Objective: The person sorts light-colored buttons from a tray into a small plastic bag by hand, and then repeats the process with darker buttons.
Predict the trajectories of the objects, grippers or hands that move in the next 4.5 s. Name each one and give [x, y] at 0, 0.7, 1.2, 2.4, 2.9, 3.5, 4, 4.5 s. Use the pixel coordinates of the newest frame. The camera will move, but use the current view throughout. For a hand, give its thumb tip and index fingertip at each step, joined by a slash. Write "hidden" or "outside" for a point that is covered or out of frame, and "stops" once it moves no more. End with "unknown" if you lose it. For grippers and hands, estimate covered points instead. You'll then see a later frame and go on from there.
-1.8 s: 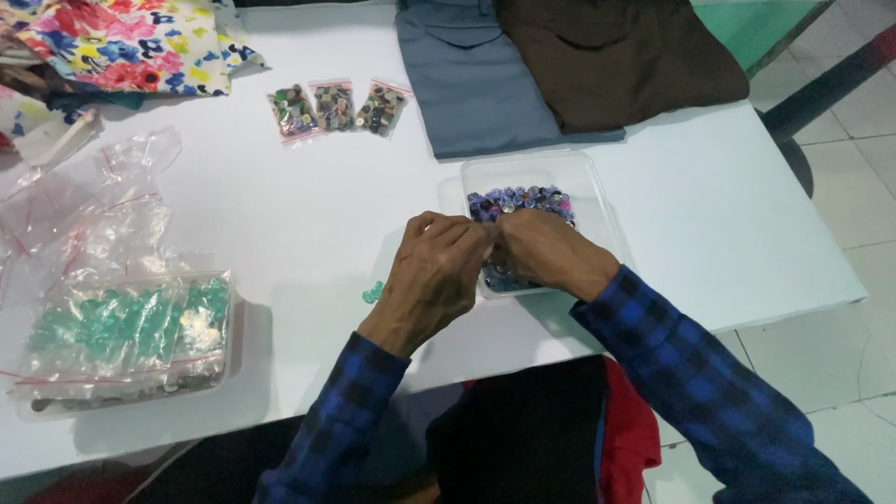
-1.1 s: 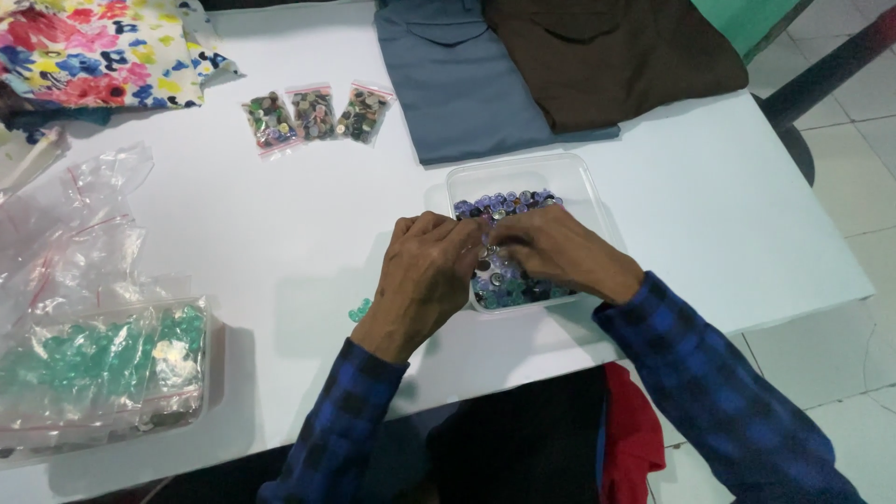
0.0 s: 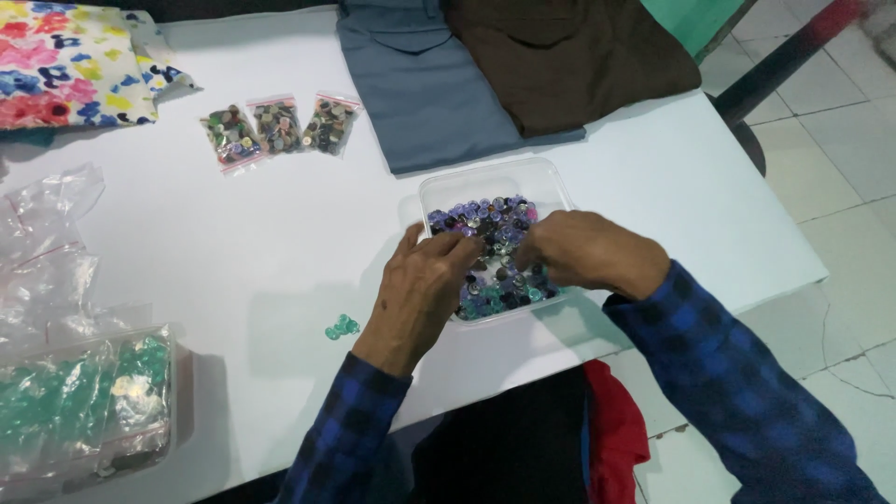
left hand: [464, 265]/[481, 251] [467, 261]/[478, 249] [466, 259]/[474, 245] [465, 263]/[473, 249] [467, 261]/[477, 250] [441, 334]/[439, 329] [345, 368]/[337, 358] [336, 366]/[323, 347]
right hand: [552, 261]/[520, 270] [520, 237]/[494, 223] [543, 248]/[515, 251] [513, 271]/[496, 266] [516, 274]/[500, 261] [442, 328]/[435, 293] [349, 358]/[338, 342] [354, 359]/[350, 335]

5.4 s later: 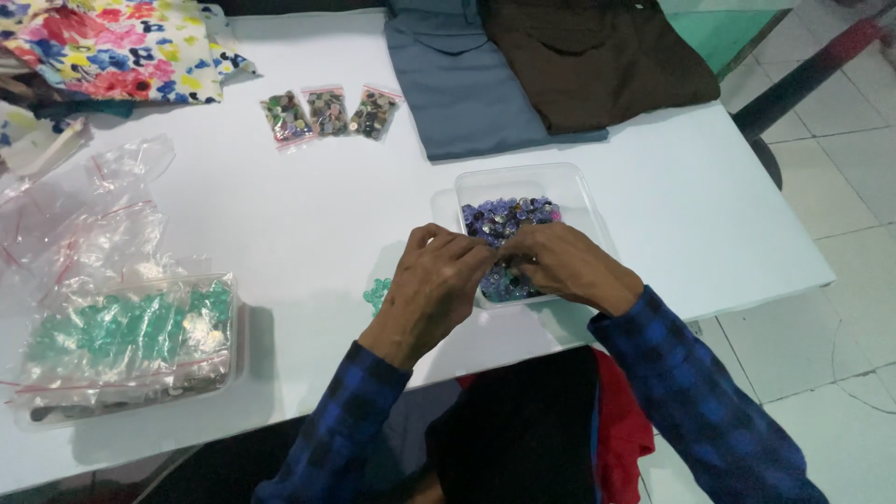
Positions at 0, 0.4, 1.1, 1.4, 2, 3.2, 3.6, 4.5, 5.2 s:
left hand: [482, 268]/[494, 262] [496, 253]/[509, 261] [504, 264]/[515, 265] [503, 256]/[523, 240] [521, 235]/[537, 215] [537, 235]/[541, 218] [505, 279]/[503, 277] [371, 324]/[362, 314] [378, 332]/[364, 310]
right hand: [515, 268]/[502, 257] [531, 238]/[521, 228] [572, 254]/[568, 259] [558, 230]/[552, 235] [559, 227]/[545, 218] [545, 221]/[533, 214] [516, 288]/[506, 265] [384, 319]/[377, 309] [383, 323]/[380, 308]

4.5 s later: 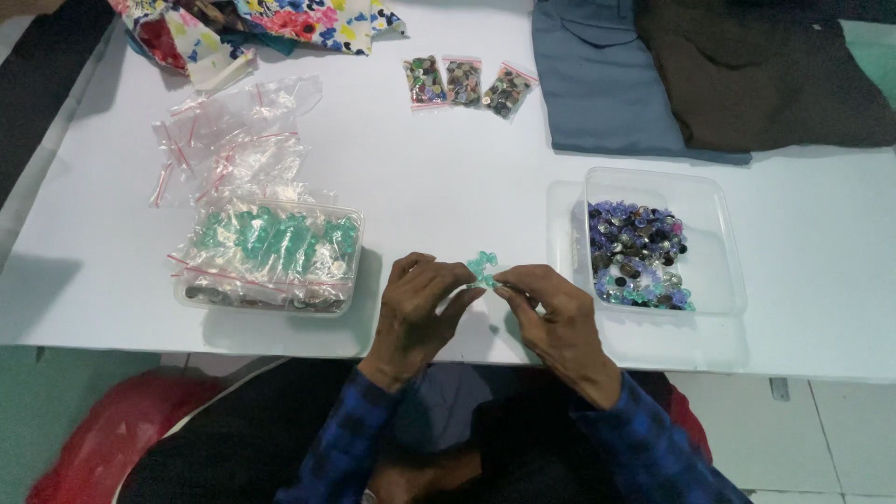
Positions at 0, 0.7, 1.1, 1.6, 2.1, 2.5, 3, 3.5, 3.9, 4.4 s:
left hand: [481, 291]/[477, 279] [475, 302]/[468, 278] [464, 298]/[464, 286] [504, 293]/[494, 272] [606, 277]/[610, 259] [463, 300]/[462, 255] [469, 282]/[467, 253] [471, 277]/[474, 254] stops
right hand: [499, 289]/[495, 278] [488, 294]/[490, 278] [491, 294]/[491, 278] [506, 288]/[506, 269] [625, 262]/[637, 239] [518, 300]/[522, 278] [482, 282]/[481, 247] [488, 278]/[484, 236] [487, 274]/[484, 249] [488, 274]/[484, 250]

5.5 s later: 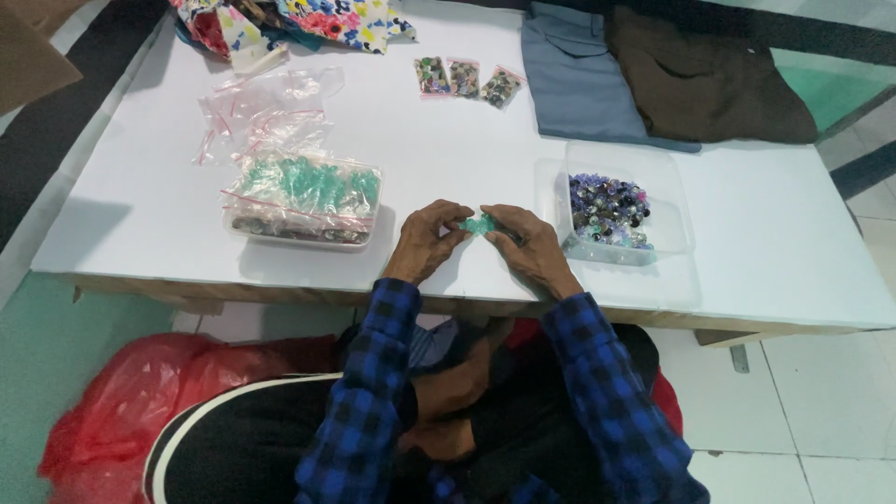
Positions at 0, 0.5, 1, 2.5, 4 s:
left hand: [469, 234]/[475, 211] [471, 234]/[477, 212] [469, 233]/[473, 212] [303, 155]/[294, 153] [298, 23]/[304, 24]
right hand: [487, 230]/[484, 208] [485, 230]/[482, 206] [485, 230]/[481, 205] [418, 173]/[411, 151] [338, 46]/[340, 44]

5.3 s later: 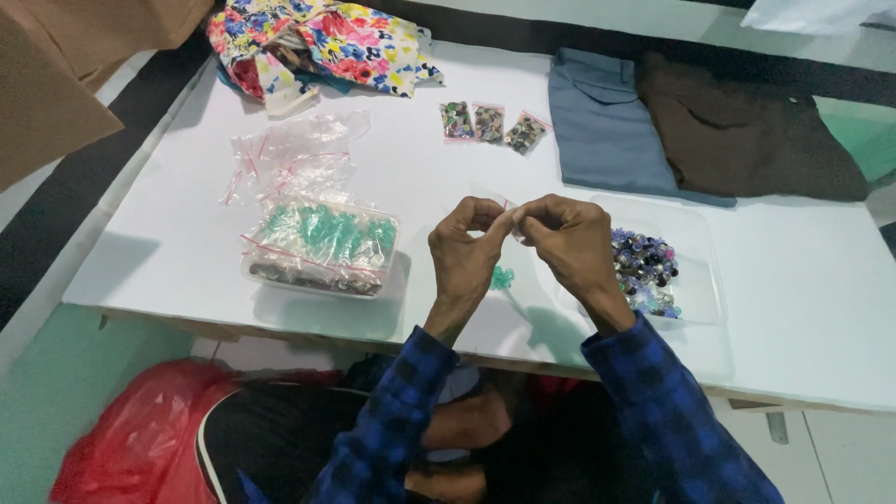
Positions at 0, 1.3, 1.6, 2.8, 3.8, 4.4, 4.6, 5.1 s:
small clear zip bag: [500, 213] [501, 282] [492, 294] [491, 285] [468, 272] [478, 274] [476, 271] [461, 265]
left hand: [518, 213]/[505, 213] [496, 272]/[506, 264] [489, 278]/[493, 276] [476, 265]/[479, 266] [462, 261]/[463, 261] [473, 260]/[477, 250] [473, 257]/[477, 252] [453, 256]/[457, 250]
right hand: [516, 218]/[511, 215] [525, 267]/[515, 265] [509, 284]/[504, 268] [516, 284]/[492, 260] [516, 280]/[516, 265] [494, 258]/[486, 227] [498, 249]/[490, 223] [510, 273]/[498, 263]

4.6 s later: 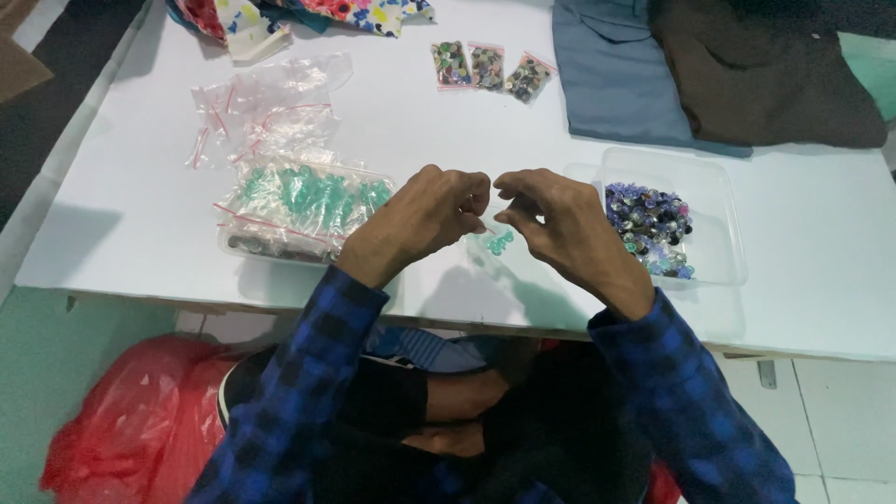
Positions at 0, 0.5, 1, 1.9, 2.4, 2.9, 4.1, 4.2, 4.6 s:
small clear zip bag: [479, 238] [463, 231] [470, 237] [463, 229] [465, 233] [459, 231] [466, 232] [473, 231] [474, 225]
bunch of mint green buttons: [498, 242] [498, 242] [498, 242] [498, 242] [477, 202] [452, 237] [460, 237] [469, 237] [472, 238]
left hand: [476, 222]/[480, 217] [453, 222]/[457, 214] [461, 222]/[463, 215] [453, 219]/[457, 213] [459, 216]/[463, 209] [453, 214]/[459, 206] [466, 215]/[461, 213] [470, 220]/[471, 209] [469, 213]/[469, 201]
right hand: [504, 214]/[495, 184] [513, 237]/[500, 226] [504, 216]/[495, 191] [515, 236]/[502, 224] [487, 210]/[473, 183] [498, 199]/[488, 179] [478, 223]/[477, 209] [488, 221]/[485, 212] [502, 223]/[506, 174]

